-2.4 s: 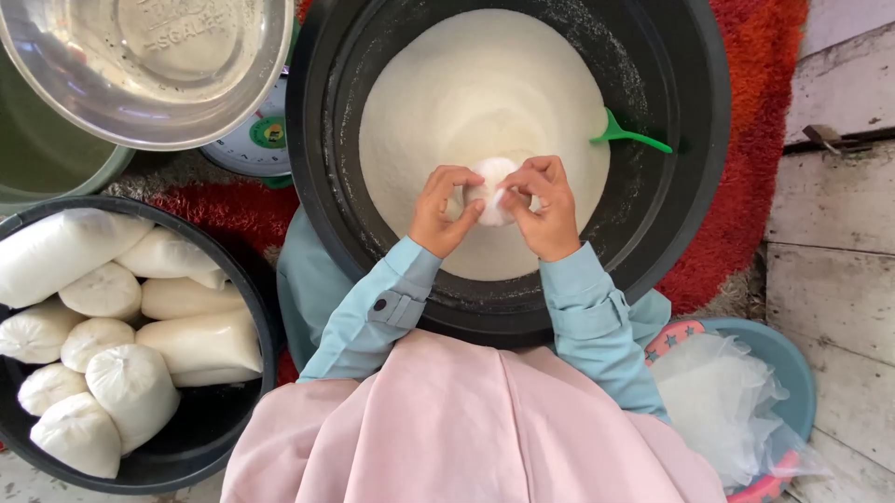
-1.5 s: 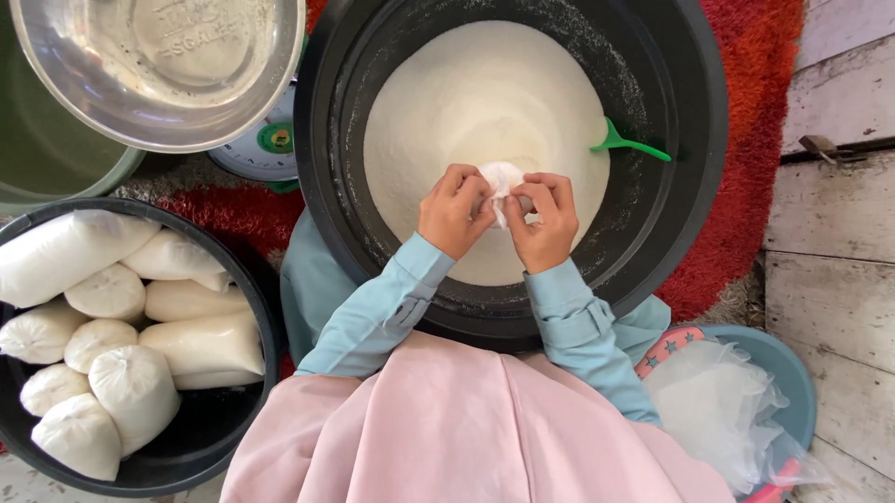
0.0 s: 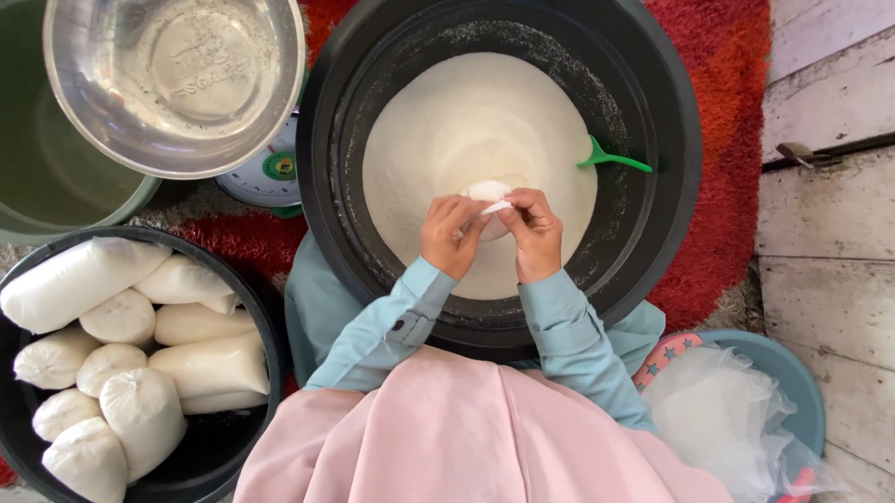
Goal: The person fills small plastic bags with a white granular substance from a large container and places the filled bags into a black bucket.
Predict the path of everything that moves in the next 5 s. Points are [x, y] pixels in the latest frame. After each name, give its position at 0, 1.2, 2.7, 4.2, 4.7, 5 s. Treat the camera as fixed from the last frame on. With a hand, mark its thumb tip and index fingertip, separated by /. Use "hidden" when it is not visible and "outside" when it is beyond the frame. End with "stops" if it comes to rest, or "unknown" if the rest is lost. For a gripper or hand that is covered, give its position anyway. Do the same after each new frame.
clear plastic bag of white granules: [488, 207] [489, 206] [482, 207] [495, 209] [512, 191] [509, 186]
left hand: [489, 213]/[490, 204] [482, 217]/[481, 213] [460, 215]/[452, 220] [473, 235]/[471, 168] [471, 194]/[508, 222] [451, 193]/[488, 219]
right hand: [499, 208]/[504, 204] [515, 203]/[517, 205] [513, 198]/[520, 197] [571, 203]/[547, 166] [553, 179]/[558, 146] [574, 182]/[542, 161]

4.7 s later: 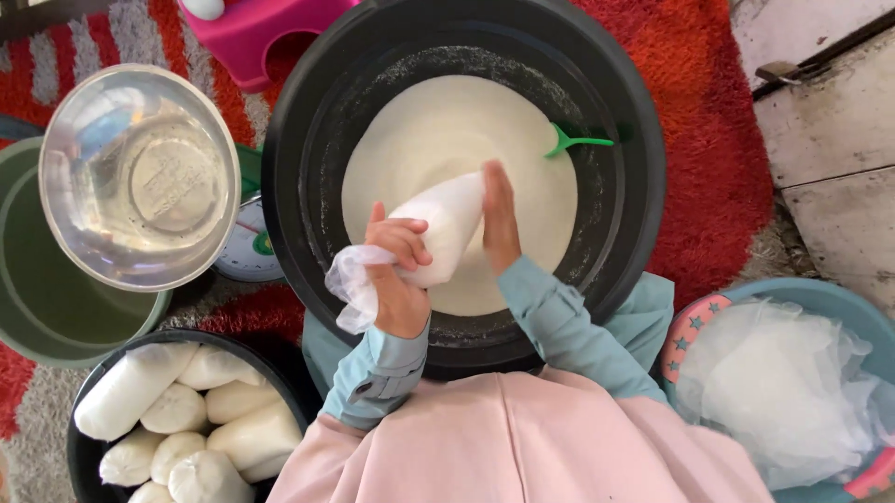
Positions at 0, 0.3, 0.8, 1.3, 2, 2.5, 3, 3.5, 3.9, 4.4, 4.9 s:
clear plastic bag of white granules: [434, 231] [438, 223] [442, 216] [451, 196] [497, 186] [518, 182] [530, 178] [534, 176] [538, 176] stops
left hand: [356, 260]/[415, 269] [339, 264]/[391, 272] [346, 248]/[395, 259] [353, 239]/[403, 252] [379, 232]/[431, 240] [391, 197]/[426, 200] [413, 188]/[420, 182] [406, 184]/[415, 181] stops
right hand: [488, 201]/[488, 168] [522, 194]/[488, 182] [512, 134]/[503, 113] [523, 174]/[465, 174] [575, 163]/[530, 151] [609, 163]/[576, 146] [621, 157]/[593, 141] [624, 162]/[598, 140] [629, 168]/[605, 141] stops

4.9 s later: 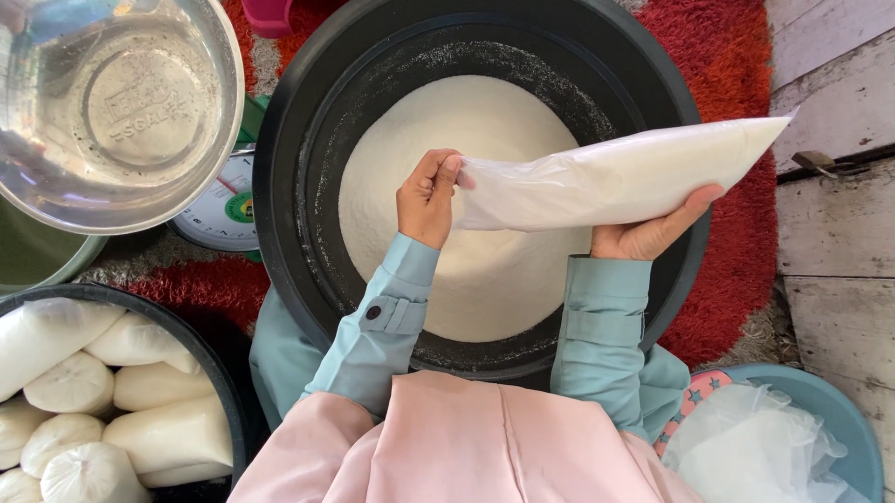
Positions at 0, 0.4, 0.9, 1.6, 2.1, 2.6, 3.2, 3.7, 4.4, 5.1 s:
clear plastic bag of white granules: [618, 179] [624, 178] [632, 181] [641, 182] [647, 182] [654, 185] [659, 186] [660, 188] [660, 190] [610, 177]
left hand: [452, 157]/[466, 163] [448, 160]/[464, 168] [455, 162]/[468, 168] [458, 162]/[473, 169] [460, 161]/[475, 169] [463, 163]/[479, 171] [466, 161]/[480, 170] [467, 161]/[481, 170] [467, 162]/[481, 170] [434, 144]/[448, 152]
right hand: [720, 194]/[691, 160] [717, 200]/[699, 165] [725, 210]/[724, 161] [738, 215]/[735, 158] [738, 219]/[742, 168] [748, 224]/[753, 170] [752, 230]/[764, 171] [760, 226]/[759, 168] [765, 223]/[751, 160] [721, 206]/[701, 150]

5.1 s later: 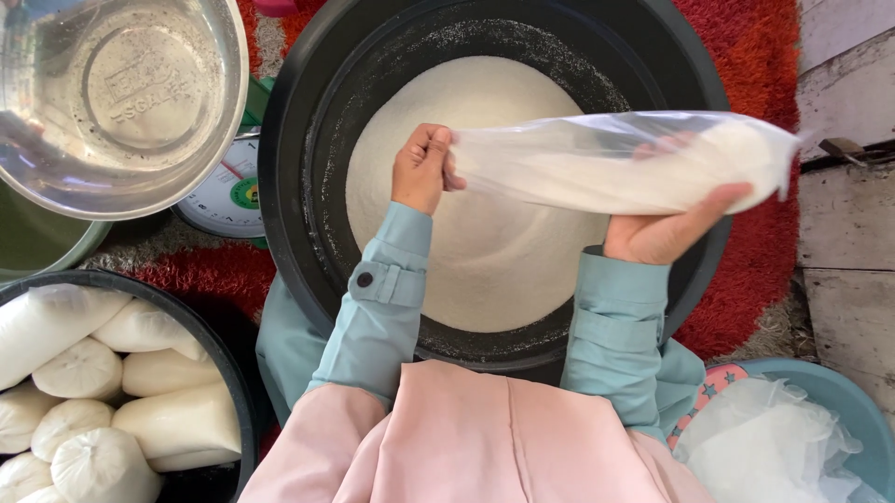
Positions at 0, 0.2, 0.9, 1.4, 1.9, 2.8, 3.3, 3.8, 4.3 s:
clear plastic bag of white granules: [622, 165] [586, 163] [609, 160] [617, 135] [608, 146] [614, 77] [600, 100] [592, 105] [577, 118]
left hand: [440, 130]/[455, 139] [420, 130]/[436, 138] [432, 131]/[446, 139] [433, 130]/[447, 141] [431, 134]/[444, 139] [457, 139]/[460, 119] [467, 146]/[462, 125] [454, 135]/[451, 127] [445, 133]/[440, 127]
right hand: [740, 194]/[719, 137] [709, 179]/[690, 143] [735, 154]/[755, 127] [752, 112]/[786, 106] [725, 140]/[759, 136] [716, 18]/[749, 27] [702, 8]/outside [754, 19]/[767, 28] [726, 94]/[697, 110]

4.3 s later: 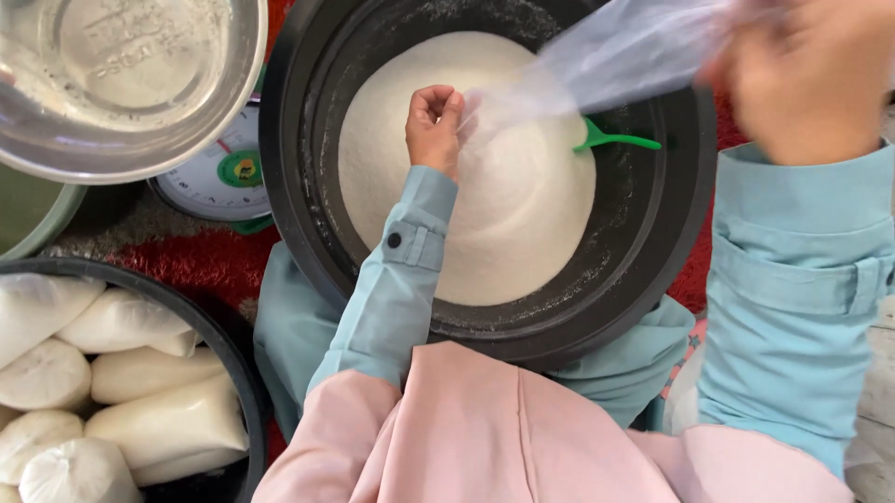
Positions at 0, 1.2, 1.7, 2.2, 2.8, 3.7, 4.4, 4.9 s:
clear plastic bag of white granules: [608, 63] hidden [799, 458] [747, 398] hidden hidden hidden hidden
green plastic scoop: [611, 138] [611, 138] [611, 138] [611, 138] [594, 140] hidden [514, 116] [518, 147]
left hand: [455, 99]/[450, 94] [482, 90]/[485, 85] [475, 93]/[485, 92] [454, 87]/[463, 86] [409, 60]/[417, 53] [377, 52]/[385, 43] stops

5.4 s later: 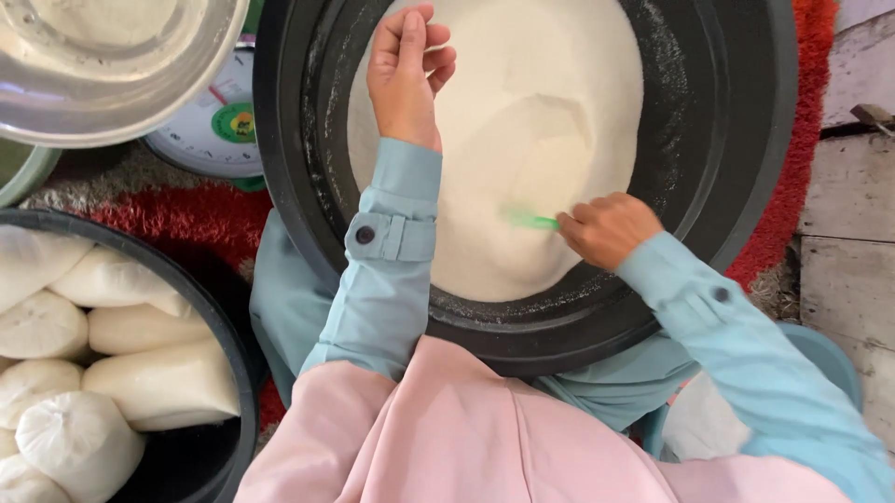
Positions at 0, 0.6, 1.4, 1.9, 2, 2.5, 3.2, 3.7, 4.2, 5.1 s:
green plastic scoop: [540, 222] [617, 153] [644, 160] stops
small knotted bag of white granules: [22, 485] [22, 485] [22, 485] [22, 485] [22, 485] [22, 485] [22, 485] outside [141, 356] [490, 133]
left hand: [412, 23]/[426, 14] [418, 22]/[429, 13] [511, 55]/[516, 65] [492, 33]/[507, 44] [493, 32]/[531, 49] [535, 133]/[527, 124] outside outside unknown
right hand: [574, 216]/[573, 213] [647, 154]/[649, 166] [571, 78]/[587, 42] [530, 73]/[558, 25] [521, 71]/[549, 28] [524, 77]/[554, 47] [465, 154]/[481, 103] [473, 157]/[483, 102] [507, 118]/[522, 78] [500, 170]/[510, 106]

